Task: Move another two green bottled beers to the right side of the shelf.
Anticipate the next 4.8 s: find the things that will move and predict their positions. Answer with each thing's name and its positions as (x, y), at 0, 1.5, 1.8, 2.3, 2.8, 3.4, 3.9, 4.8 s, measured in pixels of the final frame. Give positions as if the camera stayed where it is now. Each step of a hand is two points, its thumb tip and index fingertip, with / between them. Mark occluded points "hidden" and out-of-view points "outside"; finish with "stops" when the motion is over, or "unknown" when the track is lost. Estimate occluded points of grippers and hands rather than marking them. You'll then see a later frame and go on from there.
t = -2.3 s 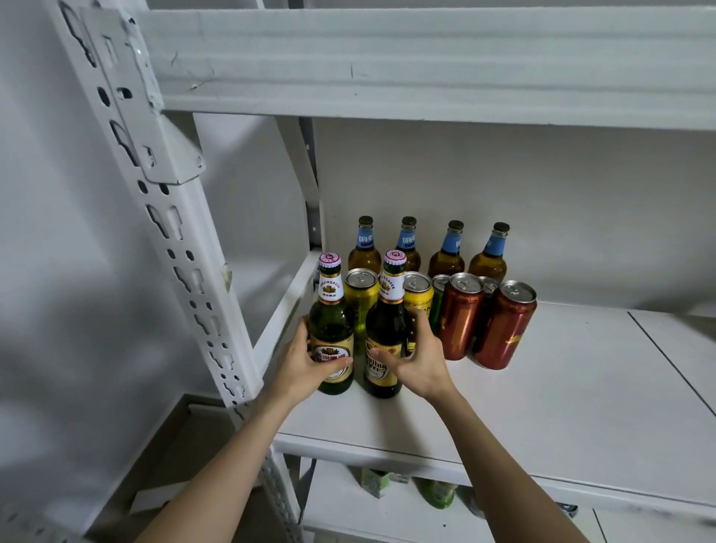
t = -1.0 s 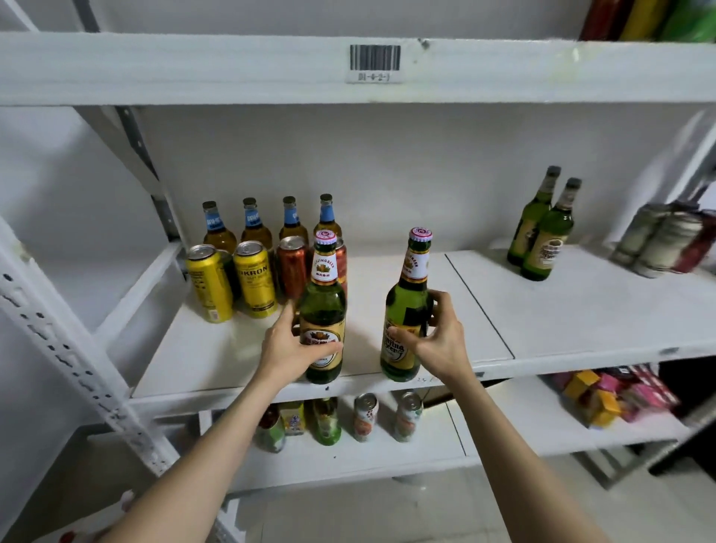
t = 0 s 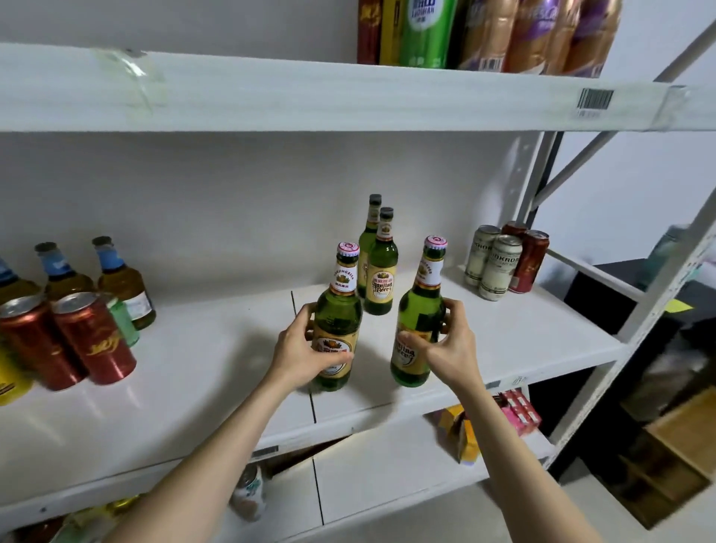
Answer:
green beer bottle with pink cap: (337, 325) (353, 315) (354, 314) (364, 319) (408, 321) (407, 306) (404, 303) (401, 311)
green beer bottle with pink cap: (420, 320) (383, 286) (387, 284) (381, 275) stops
left hand: (354, 356)/(330, 313) (373, 338)/(349, 306) (376, 346)/(345, 315) (376, 363)/(356, 329) (418, 364)/(396, 335) (425, 342)/(395, 319) (421, 339)/(393, 317) (371, 384)/(348, 363)
right hand: (400, 333)/(430, 306) (386, 294)/(398, 269) (393, 292)/(409, 273) (376, 337)/(378, 310) (418, 337)/(418, 314) (416, 320)/(416, 299) (412, 318)/(412, 297) (420, 356)/(425, 330)

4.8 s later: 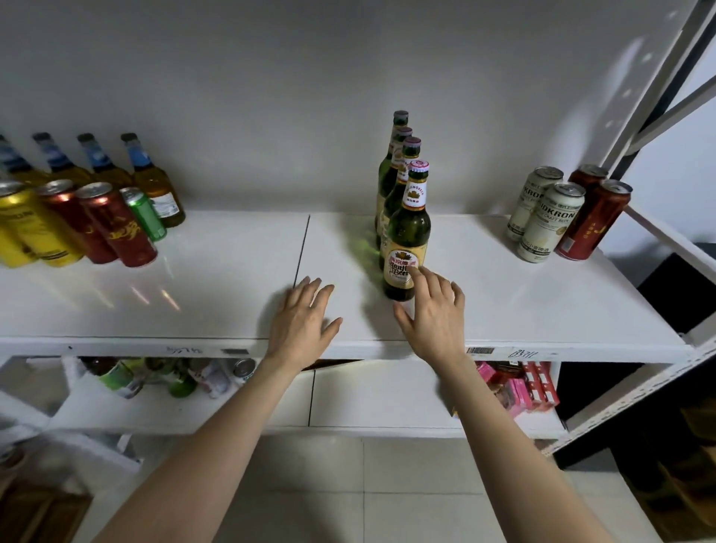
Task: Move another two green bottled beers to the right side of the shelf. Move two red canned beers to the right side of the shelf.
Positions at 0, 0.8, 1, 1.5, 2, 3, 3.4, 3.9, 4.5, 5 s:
red beer can: (76, 222) (76, 222) (76, 222) (76, 222) (94, 223) (88, 237) (71, 261) (53, 299) (170, 340) (376, 335)
red beer can: (116, 225) (116, 225) (116, 225) (116, 225) (117, 224) (99, 230) (73, 257) (10, 321) (122, 433) (441, 428)
left hand: (338, 316)/(327, 292) (92, 384)/(72, 345) (56, 338)/(39, 300) (53, 257)/(36, 221) (109, 245)/(82, 217) (104, 261)/(89, 229) (81, 286)/(76, 255) (36, 336)/(77, 281) (156, 388)/(193, 321) (376, 380)/(381, 316)
right hand: (397, 300)/(415, 275) (153, 357)/(184, 317) (109, 319)/(143, 285) (79, 239)/(119, 214) (112, 235)/(138, 213) (107, 242)/(134, 227) (95, 266)/(131, 250) (74, 319)/(126, 305) (214, 395)/(271, 371) (449, 388)/(488, 376)

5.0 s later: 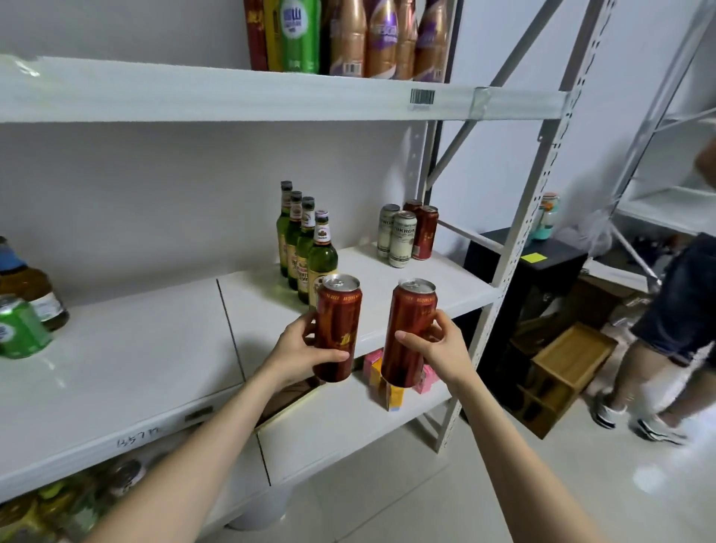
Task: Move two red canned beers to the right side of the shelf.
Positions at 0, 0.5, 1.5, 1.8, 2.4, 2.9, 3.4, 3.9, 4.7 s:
red beer can: (337, 328) (417, 281) (418, 259) (419, 260) (418, 262) (434, 263) (454, 261) (447, 253) (448, 257)
red beer can: (408, 333) (474, 275) (443, 239) (438, 243) (433, 238) stops
left hand: (349, 356)/(333, 317) (430, 299)/(413, 272) (434, 274)/(416, 256) (437, 272)/(416, 255) (435, 275)/(415, 259) (450, 282)/(426, 268) (466, 283)/(444, 268) (464, 270)/(438, 262) (450, 282)/(432, 269)
right hand: (396, 336)/(412, 323) (466, 276)/(477, 265) (441, 242)/(446, 233) (436, 245)/(440, 235) (444, 244)/(447, 238) (450, 261)/(447, 252) (466, 258)/(463, 251) (458, 250)/(456, 244) (465, 261)/(466, 257)

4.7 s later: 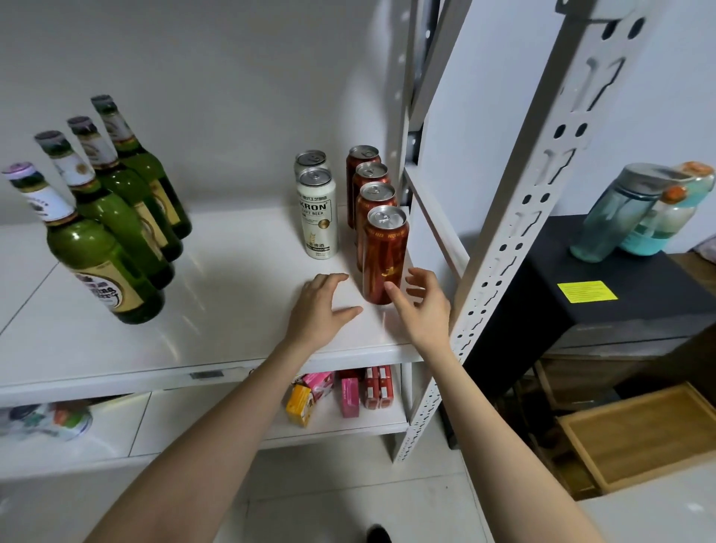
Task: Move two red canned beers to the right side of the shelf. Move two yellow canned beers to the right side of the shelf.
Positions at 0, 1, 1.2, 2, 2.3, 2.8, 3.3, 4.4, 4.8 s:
left hand: (359, 308)/(344, 278) outside outside outside outside outside outside outside outside
right hand: (388, 282)/(409, 271) (34, 468)/(56, 405) outside outside outside outside outside outside outside

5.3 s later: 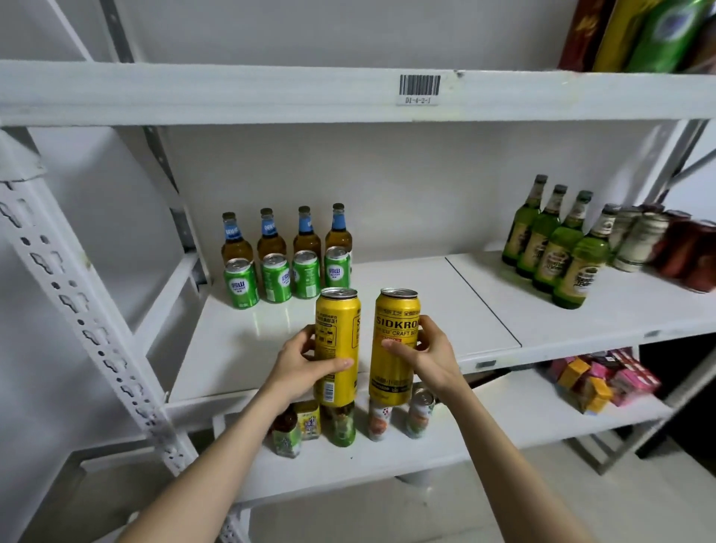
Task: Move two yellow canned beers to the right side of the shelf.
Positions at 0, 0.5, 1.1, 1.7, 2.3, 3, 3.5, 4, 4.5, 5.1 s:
yellow beer can: (337, 347) (477, 337) (619, 318) (676, 291) (634, 260) (613, 253) (616, 254) (609, 258) (645, 259) (627, 248)
yellow beer can: (394, 347) (526, 343) (661, 324) (699, 287) (628, 241) (591, 237) (589, 237) (585, 227) stops
left hand: (354, 360)/(331, 329) (491, 350)/(459, 319) (629, 330)/(595, 303) (690, 302)/(647, 288) (639, 273)/(614, 257) (618, 268)/(595, 251) (625, 268)/(593, 253) (613, 283)/(590, 267) (637, 286)/(618, 268) (619, 274)/(603, 258)
right hand: (383, 339)/(398, 323) (520, 336)/(523, 321) (660, 317)/(663, 304) (705, 280)/(691, 273) (630, 241)/(631, 232) (592, 238)/(596, 226) (594, 237)/(591, 231) (624, 260)/(615, 248) (645, 268)/(641, 253) (628, 256)/(625, 247)

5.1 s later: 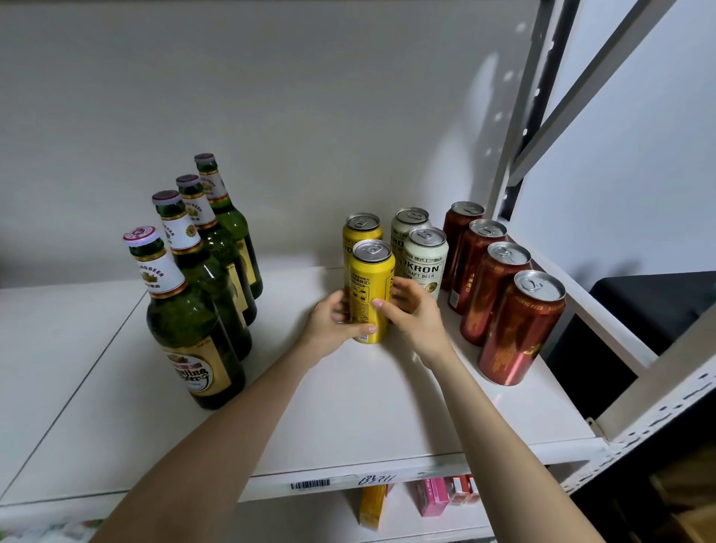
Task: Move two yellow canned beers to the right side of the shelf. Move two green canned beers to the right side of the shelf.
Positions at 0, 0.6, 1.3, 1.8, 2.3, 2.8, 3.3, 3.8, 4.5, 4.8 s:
left hand: (372, 333)/(362, 300) (371, 325)/(361, 293) (363, 329)/(350, 301) (314, 405)/(305, 380) outside outside outside outside outside outside
right hand: (375, 305)/(387, 284) (376, 299)/(387, 279) (383, 307)/(395, 293) (376, 391)/(396, 355) outside/(257, 510) outside outside outside outside outside

